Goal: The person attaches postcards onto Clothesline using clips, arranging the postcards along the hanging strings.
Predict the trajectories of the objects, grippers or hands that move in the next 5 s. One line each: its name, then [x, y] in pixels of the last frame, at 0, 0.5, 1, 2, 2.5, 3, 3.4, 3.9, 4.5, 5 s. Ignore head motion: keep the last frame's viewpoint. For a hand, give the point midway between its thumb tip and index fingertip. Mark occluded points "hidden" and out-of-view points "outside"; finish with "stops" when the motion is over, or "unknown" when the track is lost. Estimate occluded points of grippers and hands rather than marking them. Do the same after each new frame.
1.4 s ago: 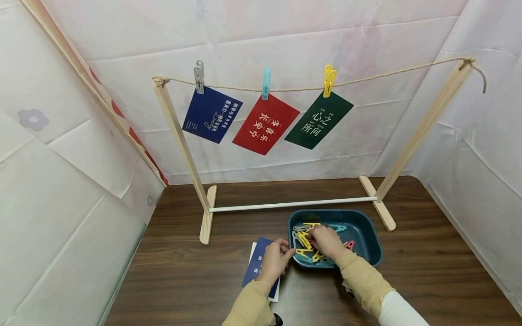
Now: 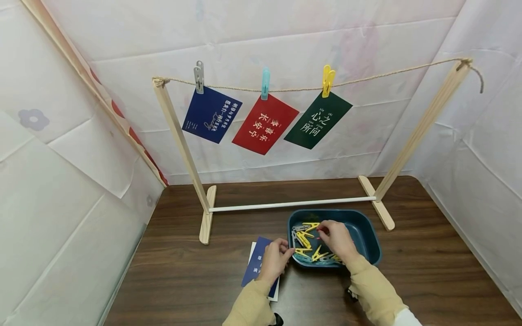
red clothespin: [321, 230] [321, 232] [322, 233] [316, 237] [313, 240] [311, 240] [310, 241] stops
left hand: [285, 249] [285, 248] [283, 246] [299, 246] [302, 247] [301, 246] [299, 248] stops
right hand: [311, 233] [313, 231] [315, 229] [313, 230] [310, 233] [308, 234] [309, 236] [310, 235] [308, 242] [307, 244]

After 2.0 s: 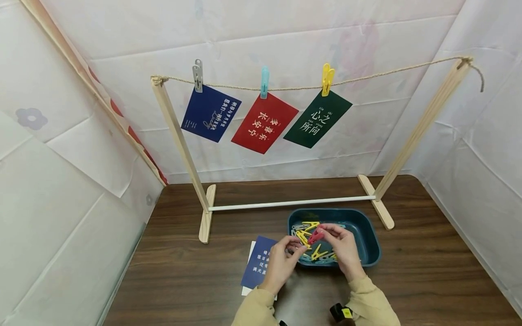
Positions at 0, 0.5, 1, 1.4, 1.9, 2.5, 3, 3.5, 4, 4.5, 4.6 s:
red clothespin: [316, 236] [312, 239] [311, 240] [309, 241] [309, 242] [308, 243] [308, 244] [309, 245] stops
left hand: [298, 245] [302, 246] [301, 245] [299, 247] [298, 248] [298, 249] [298, 250] [282, 246] [260, 253] [255, 259] [255, 260]
right hand: [312, 229] [310, 232] [308, 234] [308, 235] [309, 235] [307, 242] [307, 243] [309, 243] stops

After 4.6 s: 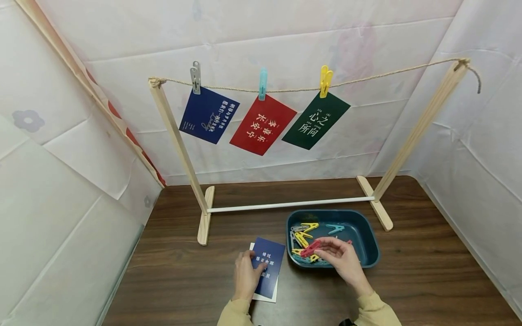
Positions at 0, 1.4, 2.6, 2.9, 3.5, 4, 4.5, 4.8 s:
red clothespin: [311, 248] [314, 252] [318, 252] [321, 251] [331, 248] [340, 242] [351, 231] [356, 222]
navy postcard with four lines of white text: [265, 267] [264, 269] [263, 270] [262, 270] [266, 262] [274, 251] [287, 237] [295, 231]
left hand: [254, 261] [247, 268] [245, 266] [246, 266] [248, 259] [254, 250] [266, 238] [272, 232]
right hand: [310, 248] [313, 252] [317, 251] [321, 250] [330, 247] [338, 243] [350, 230] [356, 223]

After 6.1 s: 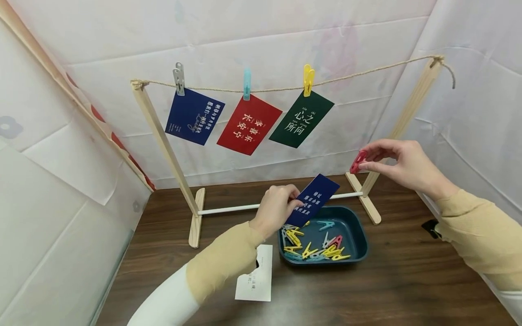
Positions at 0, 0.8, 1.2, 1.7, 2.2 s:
red clothespin: [358, 161] [360, 129] [362, 116] [368, 96] hidden
navy postcard with four lines of white text: [312, 200] [323, 181] [327, 171] [334, 159] hidden
left hand: [295, 202] [306, 182] [311, 173] [316, 159] unknown
right hand: [357, 161] [356, 127] [360, 113] [365, 93] unknown

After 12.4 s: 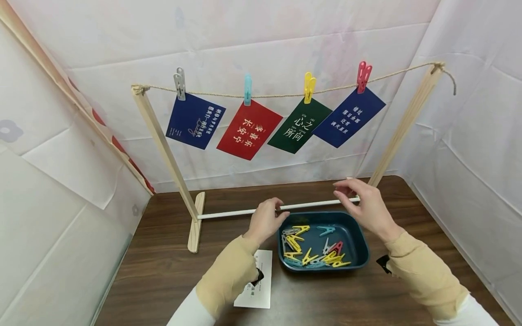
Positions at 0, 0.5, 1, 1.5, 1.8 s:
left hand: [280, 210] [273, 222] [272, 230] [274, 237] [273, 241]
right hand: [331, 192] [327, 211] [326, 218] [322, 227] [319, 233]

